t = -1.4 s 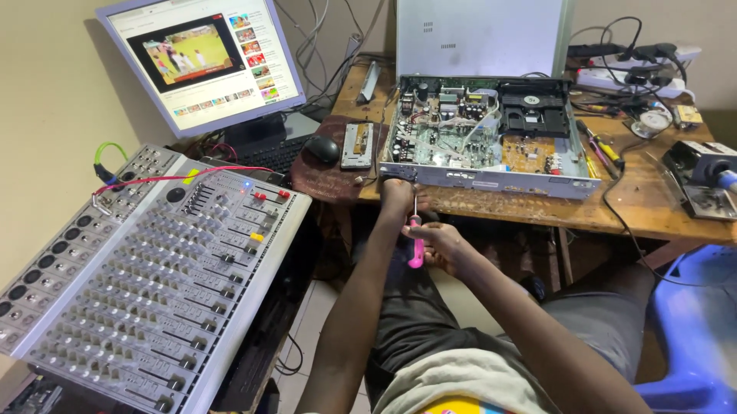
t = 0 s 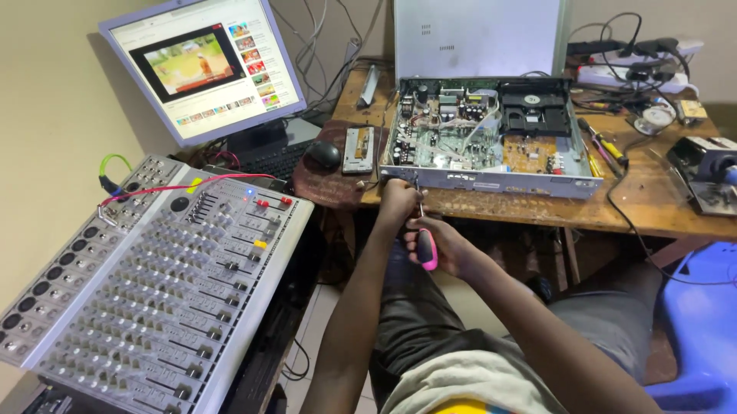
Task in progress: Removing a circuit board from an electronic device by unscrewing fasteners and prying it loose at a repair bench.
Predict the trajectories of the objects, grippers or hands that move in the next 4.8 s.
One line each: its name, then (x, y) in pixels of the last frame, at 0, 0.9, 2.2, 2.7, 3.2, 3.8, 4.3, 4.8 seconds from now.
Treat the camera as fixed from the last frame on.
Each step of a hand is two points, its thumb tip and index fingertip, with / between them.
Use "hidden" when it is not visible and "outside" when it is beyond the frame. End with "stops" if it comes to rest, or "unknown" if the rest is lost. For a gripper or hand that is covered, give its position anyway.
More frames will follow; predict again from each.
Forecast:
pink and black screwdriver: (423, 230) (415, 231) (420, 244) (434, 244) (405, 231) (405, 224) (397, 223) (401, 216)
left hand: (423, 198)/(426, 196) (417, 188)/(424, 187) (419, 185)/(428, 191) (359, 160)/(360, 154) (356, 163)/(354, 159) (401, 182)/(393, 178) (401, 182)/(397, 179) (394, 183)/(406, 189)
right hand: (409, 222)/(406, 227) (410, 236)/(411, 236) (412, 249)/(412, 244) (425, 258)/(422, 250) (396, 237)/(397, 237) (393, 230)/(396, 229) (396, 228)/(395, 233) (384, 218)/(394, 228)

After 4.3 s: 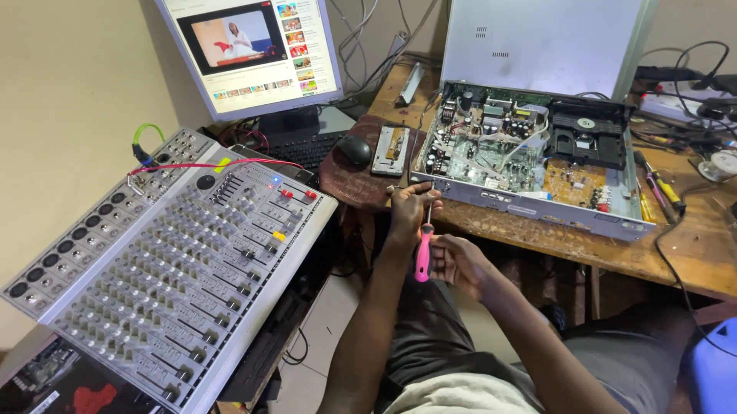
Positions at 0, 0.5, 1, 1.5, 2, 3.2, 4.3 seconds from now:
left hand: (436, 190)/(432, 186) (430, 191)/(441, 199) (448, 253)/(435, 249) (444, 254)/(423, 249) (409, 239)/(433, 254) (407, 249)/(428, 263) (414, 255)/(436, 259)
right hand: (425, 240)/(423, 245) (414, 226)/(422, 238) (426, 200)/(427, 220) (424, 206)/(421, 205) (425, 212)/(417, 208) (427, 205)/(420, 203) (424, 204)/(419, 202)

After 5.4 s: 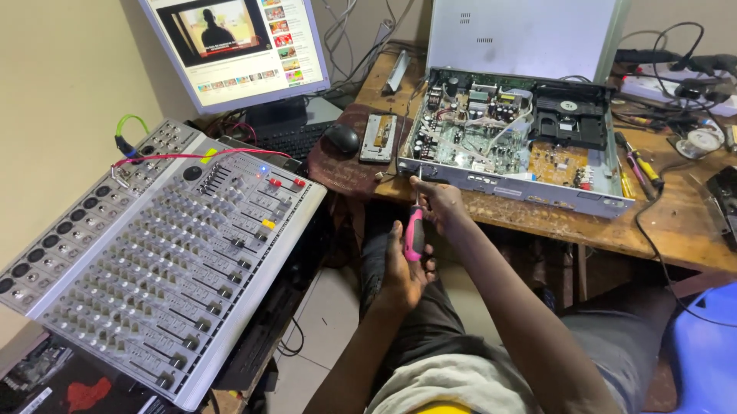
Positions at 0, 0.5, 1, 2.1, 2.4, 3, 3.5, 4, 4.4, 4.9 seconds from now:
pink and black screwdriver: (416, 214) (402, 207) (412, 215) (407, 210) (412, 212) (408, 213) (409, 213) (402, 211) (408, 207) (406, 168)
left hand: (400, 220)/(425, 237) (391, 222)/(415, 229) (405, 233)/(421, 243) (394, 221)/(417, 230) (417, 228)/(412, 234) (400, 224)/(420, 233) (400, 225)/(422, 230) (395, 221)/(416, 226) (406, 218)/(422, 221) (419, 172)/(416, 172)
right hand: (411, 178)/(417, 189) (405, 185)/(405, 193) (406, 183)/(402, 187) (410, 175)/(400, 179) (412, 176)/(408, 184) (404, 178)/(410, 185) (408, 175)/(411, 181) (418, 170)/(425, 175) (427, 157)/(420, 153) (424, 154)/(414, 156)

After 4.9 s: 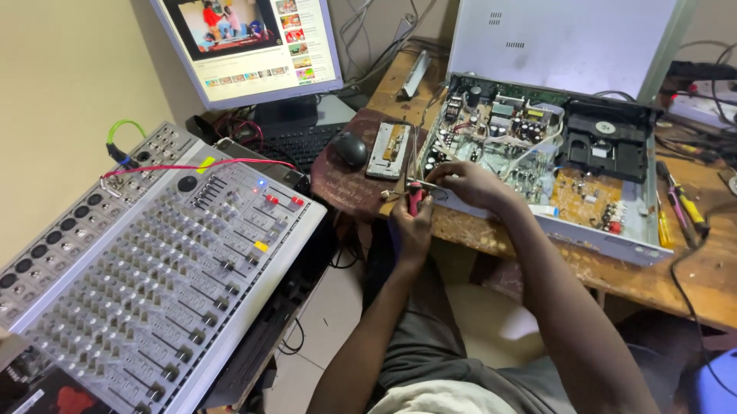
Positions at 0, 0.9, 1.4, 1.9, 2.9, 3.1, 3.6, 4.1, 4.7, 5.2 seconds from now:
pink and black screwdriver: (415, 191) (419, 241) (418, 243) (415, 241) (413, 244) (411, 245) (413, 242) (415, 243) (396, 225) (417, 188)
left hand: (429, 197)/(426, 195) (424, 264)/(417, 244) (424, 263)/(418, 245) (421, 257)/(409, 251) (411, 246)/(422, 253) (409, 244)/(416, 247) (407, 242)/(422, 248) (422, 242)/(412, 246) (423, 234)/(415, 234) (432, 193)/(425, 195)

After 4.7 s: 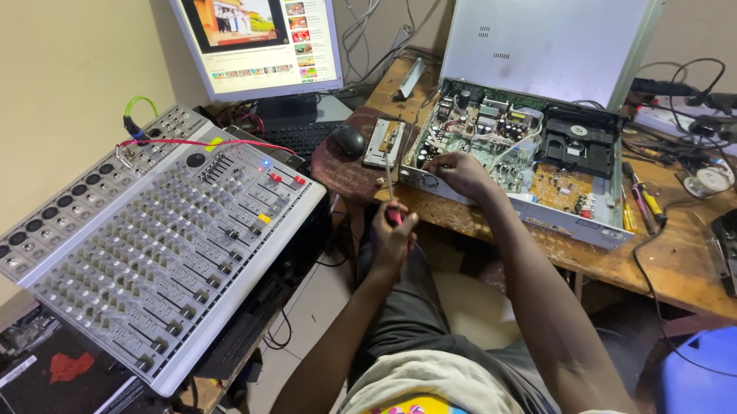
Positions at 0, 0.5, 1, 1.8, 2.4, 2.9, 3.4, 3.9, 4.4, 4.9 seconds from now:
pink and black screwdriver: (393, 205) (413, 174) (417, 173) (416, 172) (411, 170) (380, 146) (397, 142) (419, 140) (424, 138) (428, 139)
left hand: (417, 213)/(410, 214) (426, 178)/(420, 180) (424, 174)/(417, 177) (425, 178)/(419, 178) (428, 175)/(427, 185) (384, 152)/(378, 154) (405, 149)/(402, 142) (431, 152)/(429, 146) (435, 149)/(429, 144) (435, 147)/(432, 140)
right hand: (430, 169)/(425, 168) (431, 171)/(424, 172) (429, 170)/(424, 170) (429, 170)/(424, 170) (428, 171)/(423, 169) (432, 169)/(426, 168) (442, 169)/(433, 163) (458, 158)/(442, 153) (451, 162)/(439, 155) (445, 175)/(438, 174)

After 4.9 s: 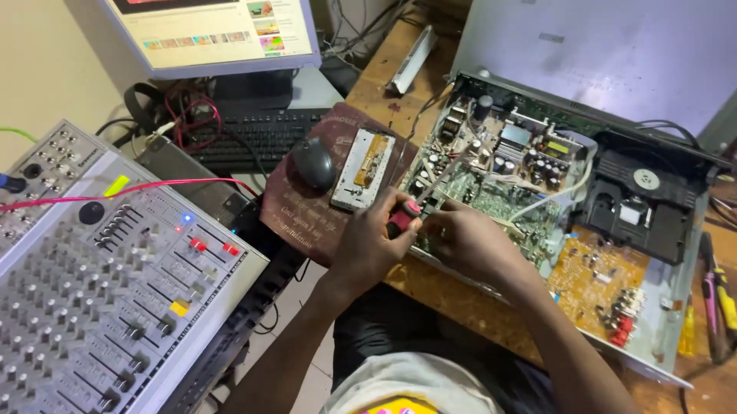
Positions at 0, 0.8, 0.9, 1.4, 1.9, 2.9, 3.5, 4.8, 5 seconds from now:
pink and black screwdriver: (409, 209) (398, 199) (396, 199) (394, 183) (384, 183) (396, 205) (441, 197) (558, 208) (568, 194)
small black cooling fan: hidden hidden hidden (432, 202) (431, 186) (372, 142) stops
flat cream ribbon cable: (461, 205) (461, 205) (461, 205) (461, 205) (461, 205) (461, 205) (461, 205) (483, 196) (486, 186)
left hand: (417, 225)/(414, 212) (409, 209)/(402, 201) (406, 208)/(401, 202) (430, 199)/(411, 188) (432, 191)/(408, 192) (414, 218)/(415, 209) (455, 220)/(444, 189) (403, 206)/(410, 179) (419, 203)/(429, 171)
right hand: (434, 241)/(426, 235) (424, 237)/(416, 234) (424, 236)/(411, 226) (464, 160)/(458, 154) (446, 196)/(441, 177) (384, 134)/(381, 125) (442, 192)/(429, 183) (525, 216)/(527, 204) (531, 197)/(535, 179)

